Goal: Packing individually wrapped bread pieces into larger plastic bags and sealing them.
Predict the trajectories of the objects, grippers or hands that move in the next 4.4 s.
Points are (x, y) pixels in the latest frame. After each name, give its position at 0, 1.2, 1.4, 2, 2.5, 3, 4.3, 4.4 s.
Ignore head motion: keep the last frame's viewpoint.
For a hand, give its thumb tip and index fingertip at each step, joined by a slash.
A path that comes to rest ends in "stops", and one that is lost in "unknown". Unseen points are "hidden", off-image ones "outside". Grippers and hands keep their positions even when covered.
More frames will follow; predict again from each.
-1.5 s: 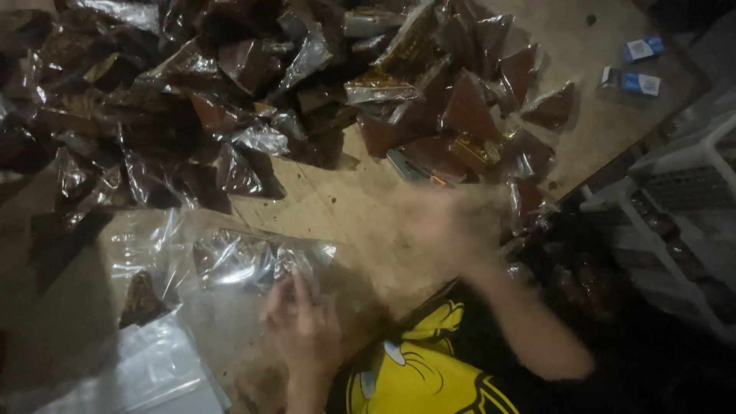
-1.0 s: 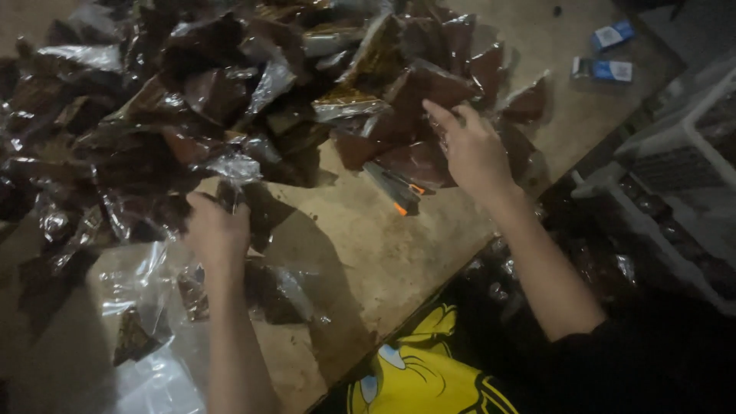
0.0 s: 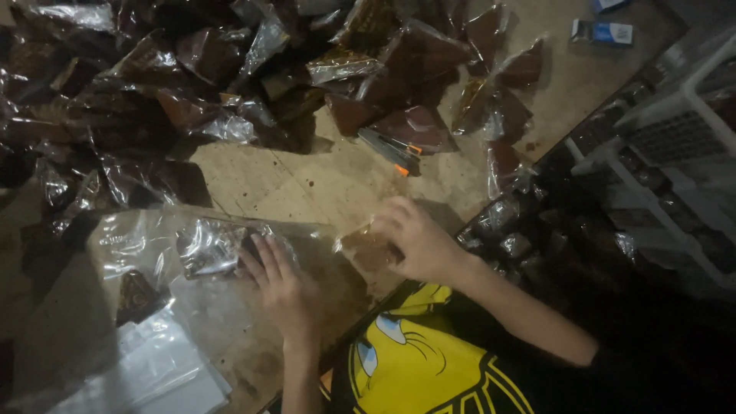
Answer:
clear plastic bag of bread: (230, 250) (260, 230) (261, 220) (272, 218) (253, 192) (259, 208) (257, 204) (254, 202)
wrapped brown bread wedge: (370, 248) (316, 253) hidden hidden hidden hidden hidden hidden
left hand: (280, 271)/(269, 239) (317, 281)/(328, 242) (342, 278)/(341, 257) (261, 235)/(252, 227) (303, 201)/(239, 151) (308, 165)/(258, 118) (352, 205)/(341, 174) (342, 240)/(374, 212)
right hand: (380, 271)/(367, 232) (324, 269)/(315, 252) (324, 270)/(317, 243) (338, 255)/(333, 257) (311, 225)/(312, 237) (511, 135)/(512, 113) (405, 126)/(385, 102) (406, 130)/(383, 111)

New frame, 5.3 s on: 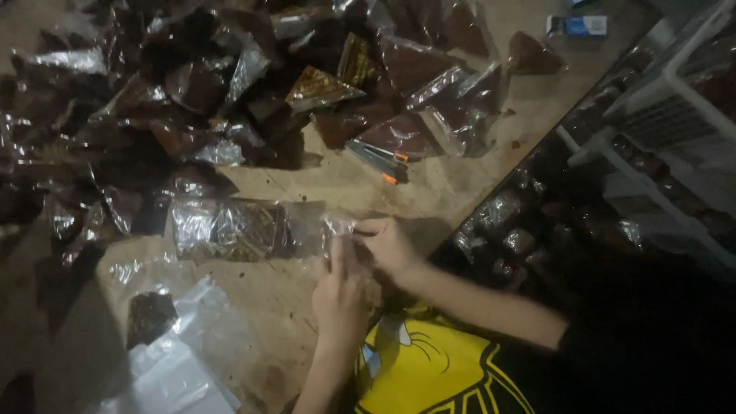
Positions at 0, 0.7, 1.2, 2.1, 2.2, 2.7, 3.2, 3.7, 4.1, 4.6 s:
clear plastic bag of bread: (253, 230) (263, 235) (277, 212) (332, 244) (329, 235) (367, 233) (350, 250) (326, 292) (326, 308) (320, 304)
left hand: (334, 276)/(345, 243) (366, 270)/(341, 266) (385, 235)/(342, 205) (301, 268)/(288, 265) (311, 258)/(307, 267) (334, 263)/(339, 275) (347, 290)/(316, 270) (262, 272)/(210, 266) (284, 353)/(300, 326) (277, 334)/(273, 313)
right hand: (347, 240)/(341, 226) (330, 253)/(337, 267) (327, 297)/(309, 272) (323, 181)/(330, 178) (297, 236)/(293, 250) (407, 201)/(427, 166) (341, 256)/(325, 244) (306, 317)/(305, 316) (312, 338)/(308, 313) (306, 360)/(290, 302)

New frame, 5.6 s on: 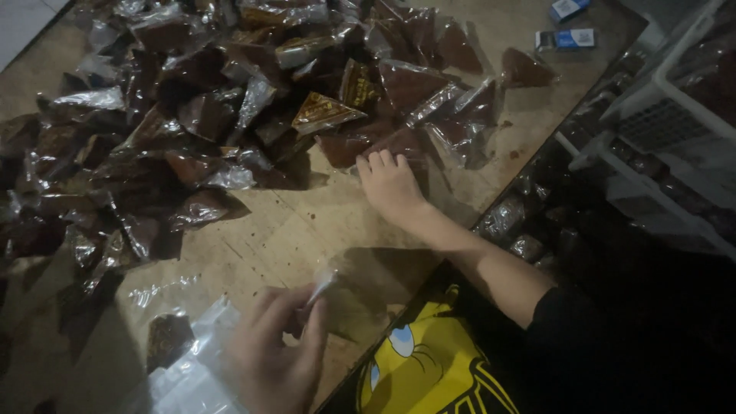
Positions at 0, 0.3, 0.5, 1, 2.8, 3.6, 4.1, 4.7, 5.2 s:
grey stapler with orange tips: (402, 168) (409, 165) (410, 282) (424, 328) (354, 206) (375, 165) stops
empty clear plastic bag: hidden hidden hidden hidden hidden (200, 380) (184, 348) (159, 300) (159, 300)
wrapped golden bread triangle: (324, 113) (324, 113) (324, 113) (324, 113) (324, 113) (308, 123) (366, 248) hidden hidden
left hand: (323, 297)/(323, 288) (339, 296)/(340, 288) (367, 289)/(368, 296) (388, 324)/(377, 325) (264, 309)/(220, 310) (272, 355)/(250, 339) unknown
right hand: (376, 175)/(364, 158) (427, 131)/(408, 134) (440, 247)/(422, 262) (386, 303)/(383, 320) (388, 227)/(383, 202) (289, 138)/(308, 115) (362, 275)/(359, 263) (387, 174)/(393, 148) (387, 92)/(404, 74)

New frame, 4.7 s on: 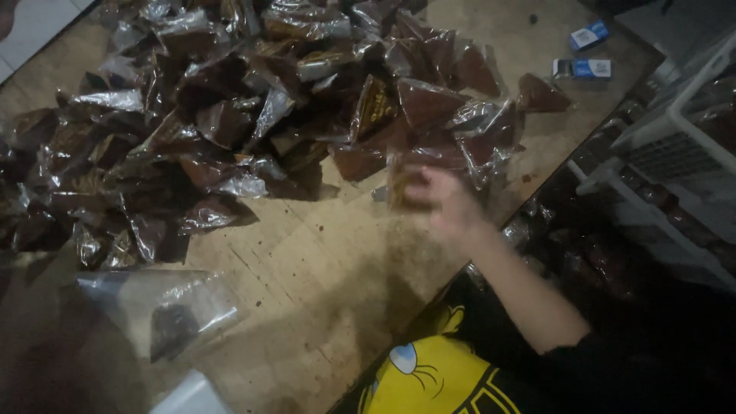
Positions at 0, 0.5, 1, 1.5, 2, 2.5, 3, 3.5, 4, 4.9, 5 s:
clear plastic packing bag: hidden (289, 289) (302, 315) (345, 338) (287, 304) (290, 300) (269, 286) (258, 298) (259, 304) (262, 288) (255, 281)
wrapped brown bread triangle: (428, 103) (419, 102) (374, 221) (363, 348) hidden hidden hidden hidden hidden hidden hidden
wrapped brown bread wedge: (357, 162) (357, 162) (357, 162) (357, 162) (357, 162) (357, 162) (346, 151) (347, 158) (330, 200) hidden hidden
left hand: (135, 309)/(146, 291) (322, 277)/(299, 289) (304, 340)/(322, 281) (327, 356)/(324, 324) (347, 317)/(317, 296) (340, 305)/(275, 300) (318, 300)/(275, 289) (318, 310)/(267, 300) (317, 312)/(271, 301) (350, 326)/(318, 291) (347, 350)/(322, 294)
right hand: (403, 196)/(409, 169) (407, 116)/(425, 98) (408, 230)/(376, 208) (362, 330)/(330, 340) (318, 305)/(304, 283) (398, 133)/(336, 120) (329, 150)/(333, 148) (340, 193)/(330, 137) (334, 247)/(320, 209) (331, 294)/(330, 310) (332, 296)/(311, 291)

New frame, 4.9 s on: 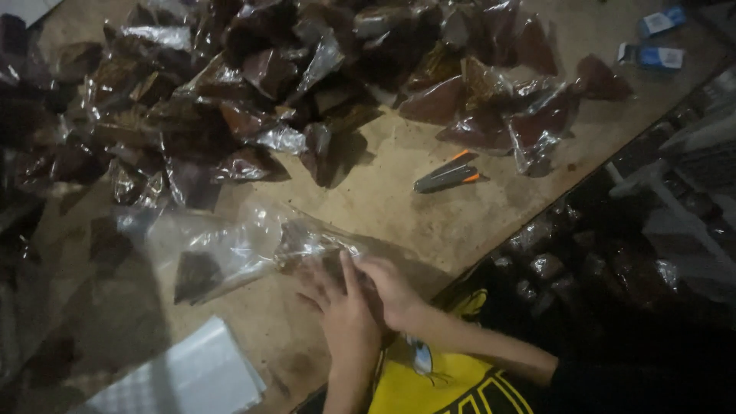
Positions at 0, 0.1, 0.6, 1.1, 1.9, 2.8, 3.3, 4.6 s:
clear plastic packing bag: (293, 239) (285, 232) (296, 223) (309, 227) stops
wrapped golden-brown bread wedge: (322, 152) (322, 152) (322, 152) (323, 161) (389, 204) (415, 294) (429, 304) (433, 289)
left hand: (367, 294)/(342, 253) (363, 316)/(346, 257) (315, 220)/(267, 221) (278, 167)/(291, 119) (318, 189)/(305, 196) (400, 264)/(385, 240) (405, 283)/(403, 281) (409, 300)/(407, 276)
right hand: (355, 258)/(354, 273) (355, 260)/(334, 253) (327, 247)/(321, 239) (351, 168)/(336, 159) (378, 230)/(377, 200) (409, 281)/(394, 272) (404, 305)/(404, 304) (412, 289)/(414, 269)

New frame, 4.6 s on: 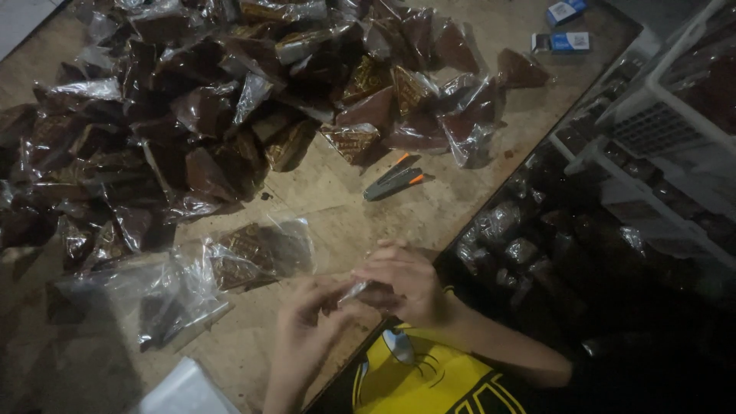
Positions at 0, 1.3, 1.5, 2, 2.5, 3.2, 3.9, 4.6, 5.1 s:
grey stapler with orange tips: (392, 178) (411, 273) (411, 257) (388, 197) (422, 165) stops
clear plastic packing bag: (253, 253) (253, 253) (253, 253) (253, 253) (253, 253) (225, 249) (228, 248) (220, 260) (224, 258)
wrapped golden-brown bread wedge: (374, 293) (380, 254) (382, 291) (384, 264) (378, 279) (387, 198) hidden hidden hidden
wrapped golden striped bread wedge: (351, 143) (351, 143) (351, 143) (351, 143) (351, 143) (351, 143) (345, 140) (335, 197) (339, 211)
left hand: (359, 307)/(356, 284) (391, 280)/(383, 278) (390, 281)/(385, 279) (370, 286)/(368, 277) (362, 264)/(361, 251) (293, 256)/(213, 218) (269, 280)/(285, 267) (278, 270)/(284, 249) (285, 267)/(287, 250)
right hand: (357, 296)/(356, 277) (387, 267)/(381, 268) (390, 254)/(391, 268) (392, 163)/(375, 177) (384, 268)/(346, 245) (420, 214)/(392, 210) (344, 107)/(357, 115) (328, 247)/(328, 204) (345, 227)/(340, 199)

